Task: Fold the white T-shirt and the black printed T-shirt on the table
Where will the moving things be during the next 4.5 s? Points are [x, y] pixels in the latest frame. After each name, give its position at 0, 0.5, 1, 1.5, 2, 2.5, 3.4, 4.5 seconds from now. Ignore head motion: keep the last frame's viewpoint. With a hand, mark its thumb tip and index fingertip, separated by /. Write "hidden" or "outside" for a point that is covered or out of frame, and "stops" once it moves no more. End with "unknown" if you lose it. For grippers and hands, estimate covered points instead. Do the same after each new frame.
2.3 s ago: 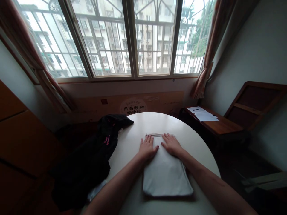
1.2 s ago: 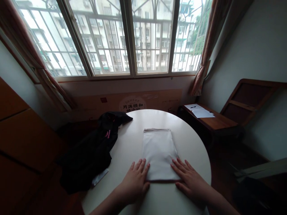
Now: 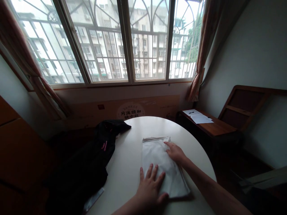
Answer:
white T-shirt: [161, 165] [166, 143] [167, 133] [167, 130] [169, 131] [169, 130] [170, 129] [167, 128]
left hand: [169, 197]/[165, 173] [176, 162]/[171, 149] [175, 149]/[172, 142] [175, 145]/[172, 139] [175, 157]/[171, 147] [176, 158]/[171, 147] [176, 156]/[170, 145] [180, 154]/[174, 141]
right hand: [168, 150]/[164, 142] [172, 133]/[168, 130] [173, 124]/[170, 121] [172, 123]/[171, 119] [174, 125]/[176, 121] [175, 123]/[174, 120] [171, 144]/[167, 140] [171, 123]/[173, 121]

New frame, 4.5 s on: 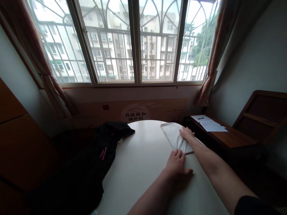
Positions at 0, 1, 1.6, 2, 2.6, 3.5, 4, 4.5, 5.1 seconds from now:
white T-shirt: [176, 136] [180, 137] [183, 140] stops
left hand: [194, 172]/[185, 153] [188, 166]/[186, 162] [185, 185]/[182, 183] [151, 181]/[146, 182] [145, 176]/[145, 180] [145, 173]/[145, 182] [146, 169]/[141, 180] [138, 164]/[138, 173] [138, 170]/[139, 174]
right hand: [180, 129]/[182, 127] [194, 145]/[196, 140] [186, 150]/[183, 144] [160, 164]/[158, 163] [160, 172]/[156, 168] [161, 174]/[157, 171] [161, 172]/[156, 170] [161, 171]/[157, 170] [161, 169]/[157, 167]

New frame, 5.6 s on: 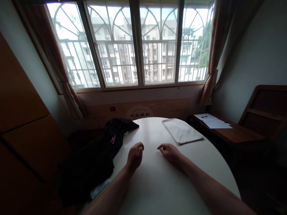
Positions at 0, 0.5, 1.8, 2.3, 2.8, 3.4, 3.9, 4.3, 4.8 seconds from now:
black T-shirt with pink print: [91, 161] [91, 161] [111, 158] [151, 168] [171, 170] [161, 170] [161, 175] [160, 171] [163, 186]
left hand: [141, 148]/[142, 151] [143, 149]/[144, 152] [145, 146]/[149, 142] [140, 154]/[137, 151] [154, 177]/[158, 181] [137, 147]/[136, 147] [132, 148]/[131, 146] [135, 162]/[138, 154] [140, 182]/[143, 176]
right hand: [161, 150]/[157, 150] [160, 150]/[157, 149] [160, 142]/[156, 145] [164, 143]/[160, 140] [172, 138]/[167, 136] [177, 139]/[173, 138] [186, 136]/[183, 137] [185, 134]/[184, 136] [187, 145]/[180, 140]

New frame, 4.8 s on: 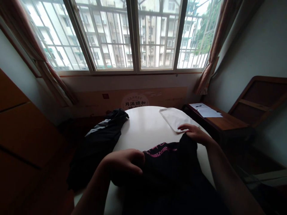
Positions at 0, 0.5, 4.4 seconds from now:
black T-shirt with pink print: [164, 176] [162, 180] [170, 190]
left hand: [141, 175]/[143, 168] [144, 160]/[142, 162] unknown
right hand: [186, 136]/[179, 131] [184, 181]/[167, 154] [212, 189]/[191, 151]

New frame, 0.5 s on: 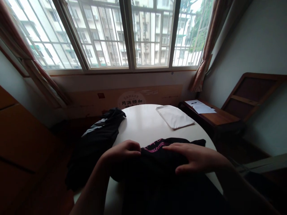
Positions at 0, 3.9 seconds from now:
black T-shirt with pink print: [159, 173] [167, 182]
right hand: [180, 173]/[164, 149] [205, 178]/[187, 145]

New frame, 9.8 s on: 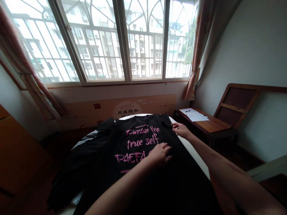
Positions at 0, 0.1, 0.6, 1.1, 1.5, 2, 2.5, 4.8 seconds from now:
black T-shirt with pink print: [146, 161] [145, 159] [143, 155] [142, 155] [140, 155] [141, 156] [141, 158] [142, 163]
left hand: [172, 158]/[172, 148] [171, 160]/[171, 150] [170, 160]/[171, 151] [171, 160]/[171, 151] [154, 145]/[158, 146] [108, 117]/[107, 117] [105, 118]/[103, 117] outside
right hand: [173, 129]/[171, 125] [170, 127]/[168, 123] [172, 119]/[172, 119] [183, 122]/[184, 118] [157, 124]/[157, 120] [156, 127]/[154, 124] [155, 127]/[152, 126] [145, 169]/[140, 157]

